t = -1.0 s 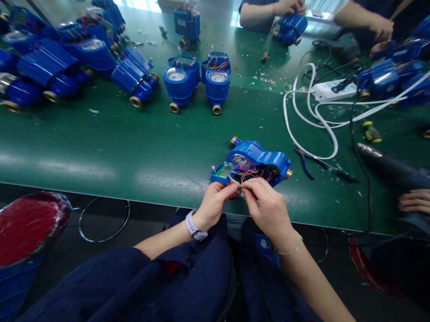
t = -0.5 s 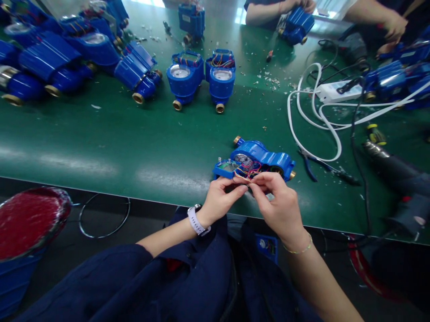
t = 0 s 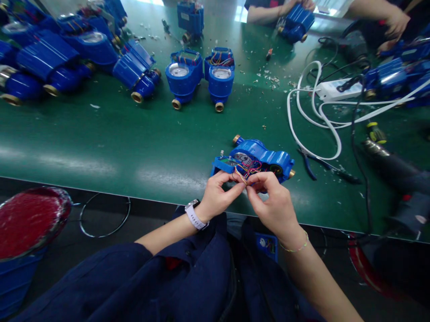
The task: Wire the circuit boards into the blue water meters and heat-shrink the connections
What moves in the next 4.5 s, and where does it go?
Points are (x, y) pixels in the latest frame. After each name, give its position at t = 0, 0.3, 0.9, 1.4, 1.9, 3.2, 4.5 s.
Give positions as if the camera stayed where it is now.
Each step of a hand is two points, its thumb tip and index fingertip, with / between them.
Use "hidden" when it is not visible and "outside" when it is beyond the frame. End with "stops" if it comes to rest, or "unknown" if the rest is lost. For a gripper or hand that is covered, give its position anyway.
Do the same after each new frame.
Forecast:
circuit board in small blue casing: (222, 168) (221, 171) (222, 173) (224, 174) (228, 177) (228, 177) (232, 180)
bunch of thin coloured wires: (244, 176) (241, 178) (241, 181) (240, 184) (244, 186) (244, 186) (247, 190)
left hand: (244, 184)/(244, 186) (242, 183)/(241, 187) (243, 188)/(241, 191) (241, 187)/(237, 194) (241, 193)/(237, 197) (246, 193)/(238, 194) (238, 200)/(240, 201)
right hand: (250, 187)/(249, 184) (250, 186)/(245, 185) (252, 187)/(248, 185) (245, 193)/(240, 193) (254, 185)/(250, 187) (246, 198)/(242, 198) (251, 194)/(247, 195)

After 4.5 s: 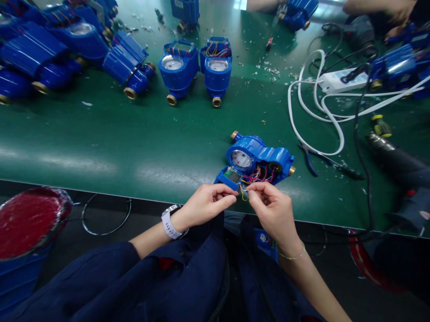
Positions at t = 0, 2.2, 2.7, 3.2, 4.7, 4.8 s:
bunch of thin coloured wires: (245, 189) (251, 181) (256, 180) (249, 183) (245, 181) (245, 181)
left hand: (236, 199)/(238, 199) (241, 187)/(244, 188) (247, 186)/(242, 186) (241, 191)/(241, 184) (234, 186)/(237, 186) (235, 186)/(237, 188)

